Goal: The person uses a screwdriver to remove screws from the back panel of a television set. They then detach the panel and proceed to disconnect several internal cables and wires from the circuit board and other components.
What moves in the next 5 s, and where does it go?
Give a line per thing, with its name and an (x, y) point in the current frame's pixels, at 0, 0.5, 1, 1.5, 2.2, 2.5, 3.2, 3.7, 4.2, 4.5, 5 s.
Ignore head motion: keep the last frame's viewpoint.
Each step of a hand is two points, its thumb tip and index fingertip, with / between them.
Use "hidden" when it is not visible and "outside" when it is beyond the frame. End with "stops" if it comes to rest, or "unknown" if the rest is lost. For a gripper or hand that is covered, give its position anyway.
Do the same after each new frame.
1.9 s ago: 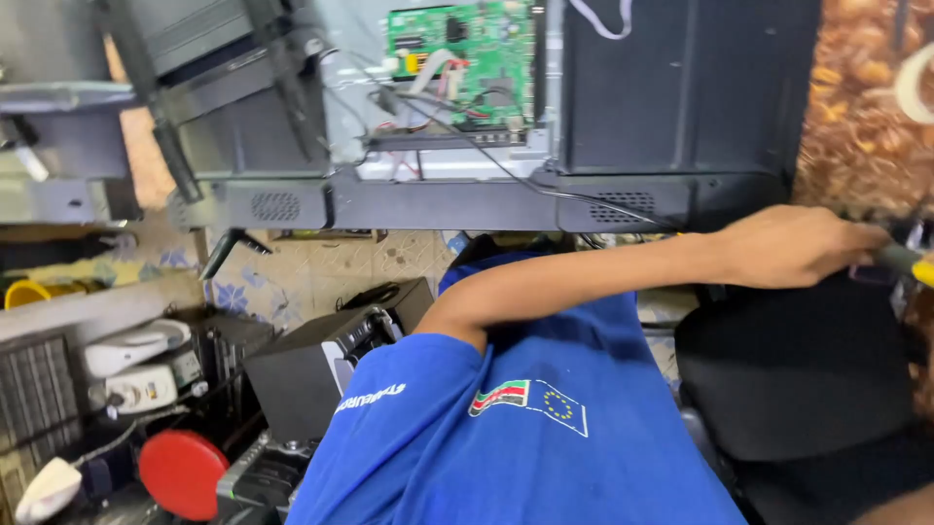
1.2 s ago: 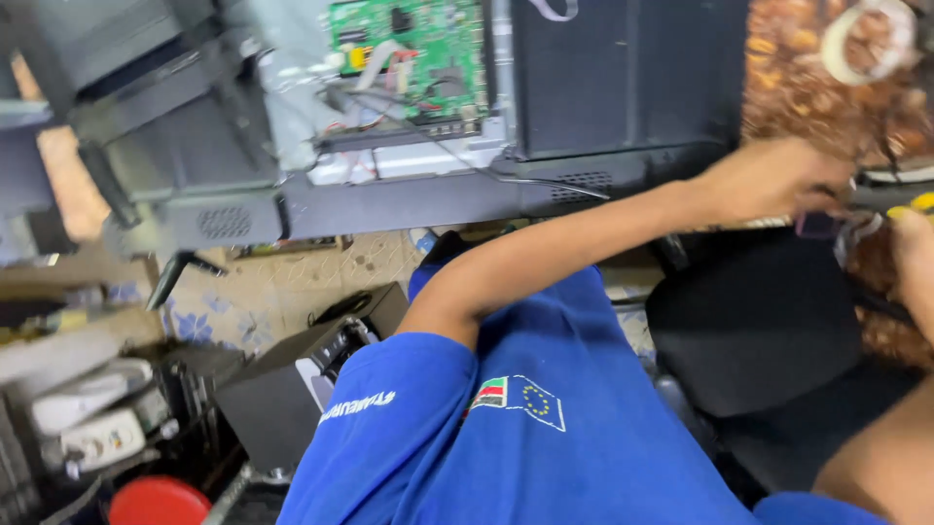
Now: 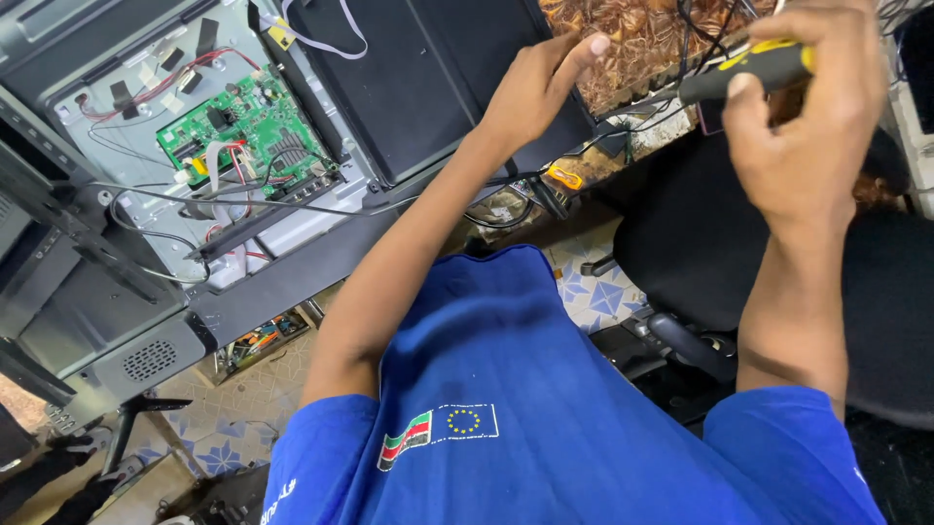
large black and yellow screwdriver: (737, 73) (493, 196) (265, 310) outside outside outside outside outside outside outside outside
left hand: (596, 49)/(572, 88) (464, 130)/(444, 180) (189, 386)/(231, 391) (44, 454)/(45, 443) (44, 376)/(32, 382) (14, 369)/(9, 358) (22, 424)/(28, 402) (12, 425)/outside outside (3, 415)/(6, 405) outside

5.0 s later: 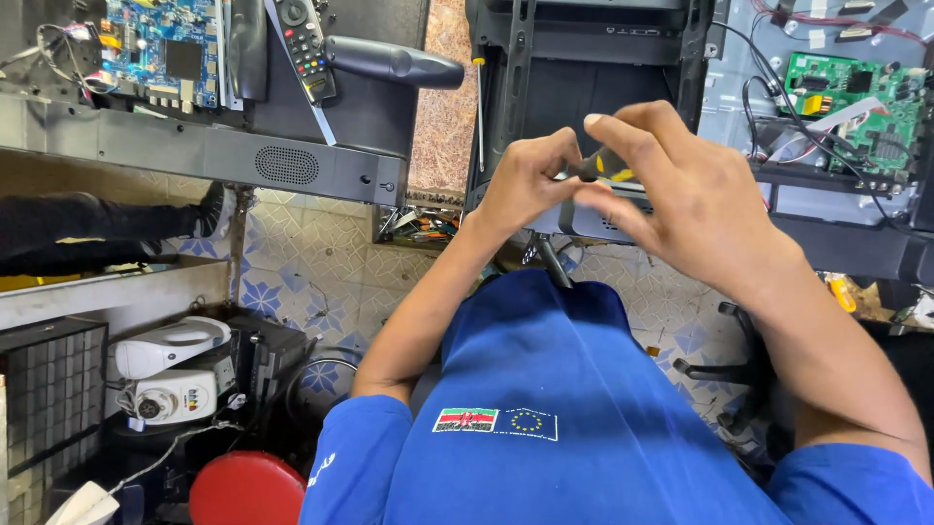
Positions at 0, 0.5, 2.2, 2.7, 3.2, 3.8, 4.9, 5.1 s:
large black and yellow screwdriver: (595, 166) (659, 178) (501, 182) (672, 251) (804, 239) (876, 111) (440, 136) (442, 131)
large white light bulb: hidden hidden hidden hidden outside (413, 280) (459, 457) (459, 457)
left hand: (597, 180)/(569, 173) (516, 160)/(545, 200) (433, 175)/(450, 169) unknown
right hand: (579, 197)/(600, 121) (698, 183)/(713, 156) (518, 173)/(519, 157) (743, 242)/(759, 235) (899, 210)/(905, 212) outside (438, 120)/(430, 108) (442, 114)/(434, 104)

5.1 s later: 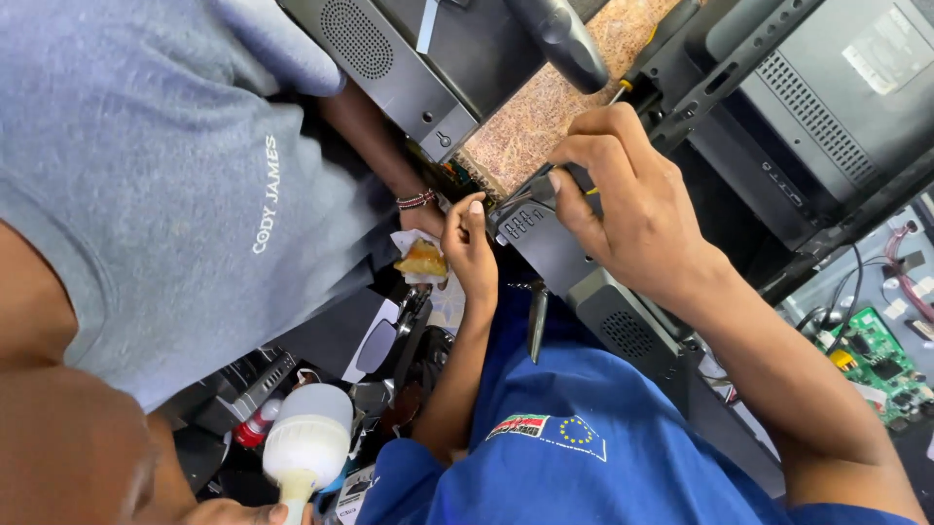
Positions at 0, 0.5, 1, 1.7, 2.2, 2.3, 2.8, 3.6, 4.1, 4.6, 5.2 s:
large black and yellow screwdriver: (544, 187) (558, 218) (569, 212) (582, 203) (537, 210) (538, 213) (509, 255) (470, 242) (498, 259) (523, 281) (569, 264)
left hand: (474, 206)/(484, 199) (473, 204)/(488, 207) (435, 177)/(464, 180) (342, 106)/(383, 102) (422, 141)/(451, 143) (469, 180)/(486, 174) (493, 218)/(501, 209) (499, 231)/(518, 217) (504, 228)/(474, 241) (515, 243)/(511, 218) (481, 181)/(479, 187)
right hand: (558, 172)/(559, 152) (562, 185)/(562, 180) (518, 270)/(551, 218) (527, 214)/(586, 228) (543, 180)/(608, 228) (548, 178)/(603, 221) (511, 278)/(540, 259) (533, 269)/(472, 252) (472, 304)/(462, 252) (488, 296)/(485, 269) (572, 275)/(594, 242)

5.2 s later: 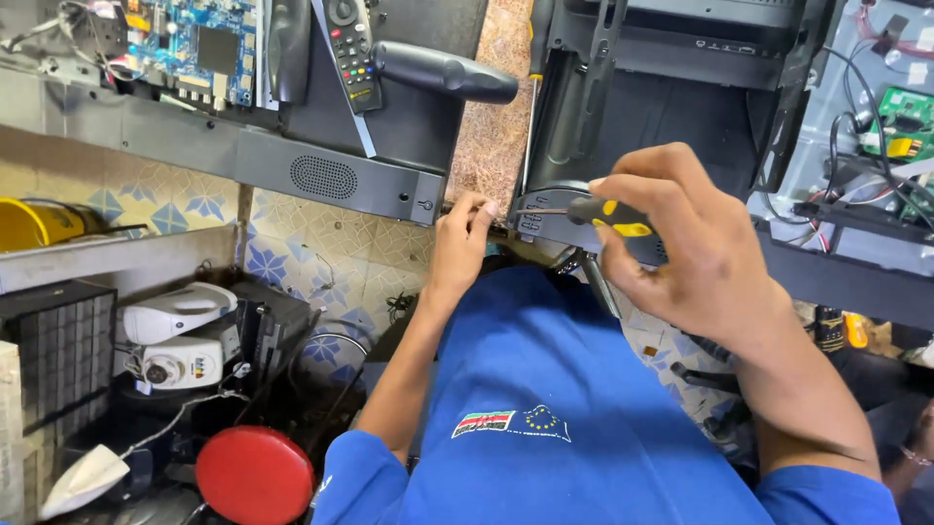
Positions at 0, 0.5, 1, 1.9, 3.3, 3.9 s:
large black and yellow screwdriver: (595, 213) (561, 223) (565, 252) (565, 190) (489, 91) (489, 91)
left hand: (492, 208)/(494, 214) (503, 229)/(509, 217) (503, 220)/(502, 217) (502, 225)/(507, 222) (486, 157)/(488, 153) (498, 158)/(498, 151)
right hand: (604, 221)/(602, 185) (562, 227)/(565, 202) (566, 256)/(570, 235) (564, 191)/(579, 181) (498, 143)/(503, 123) (672, 181)/(678, 169)

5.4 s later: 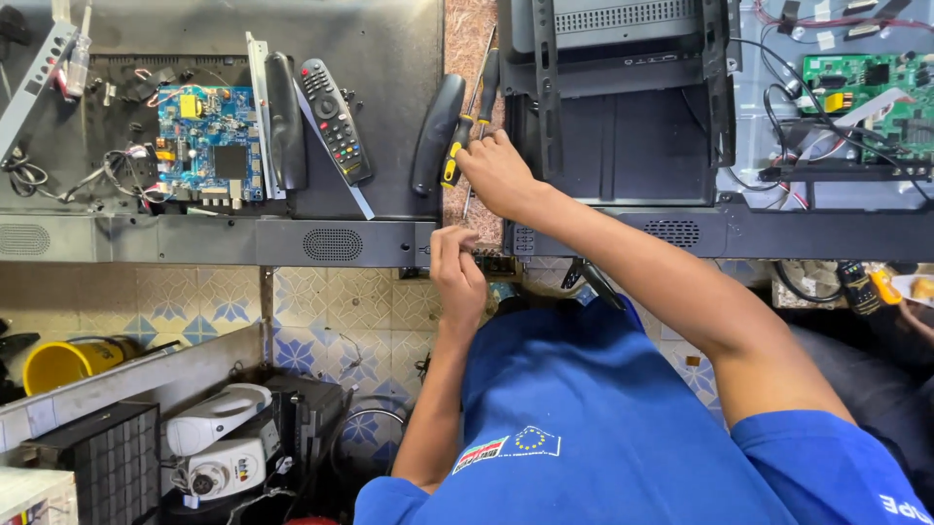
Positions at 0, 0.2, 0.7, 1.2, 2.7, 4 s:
long TV back panel strip with speaker grilles: (817, 233) (817, 233) (817, 233) (817, 233) (836, 240) (835, 267)
left hand: (453, 245)/(480, 236) (472, 249)/(493, 244) (546, 234)/(557, 224) (719, 276)/(725, 216) (678, 261)/(706, 218) (729, 314)/(723, 246)
right hand: (477, 175)/(467, 165) (474, 170)/(466, 162) (580, 229)/(573, 222) outside outside outside

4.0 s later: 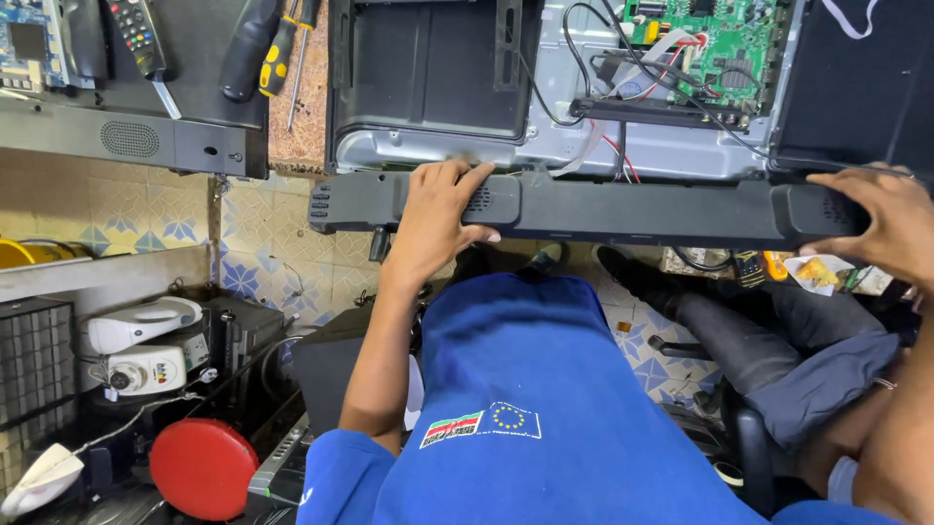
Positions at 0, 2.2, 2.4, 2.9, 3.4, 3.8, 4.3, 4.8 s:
large black and yellow screwdriver: (279, 51) (279, 51) (279, 51) (279, 51) (290, 47) (324, 23) (316, 32) (276, 129)
long TV back panel strip with speaker grilles: (642, 210) (651, 119) (627, 118) (640, 116) stops
left hand: (499, 239)/(491, 165) (494, 110)/(503, 98) (466, 137)/(468, 121) (298, 187)/(304, 169) (254, 77)/(254, 64) (297, 29)/(288, 20) (295, 28)/(274, 22) (214, 96)/(229, 95)
right hand: (805, 252)/(812, 175) (775, 128)/(791, 105) (723, 131)/(747, 94) (479, 146)/(488, 132) (355, 190)/(358, 185) (348, 180)/(350, 174) (335, 181)/(338, 175) (205, 177)/(211, 130)

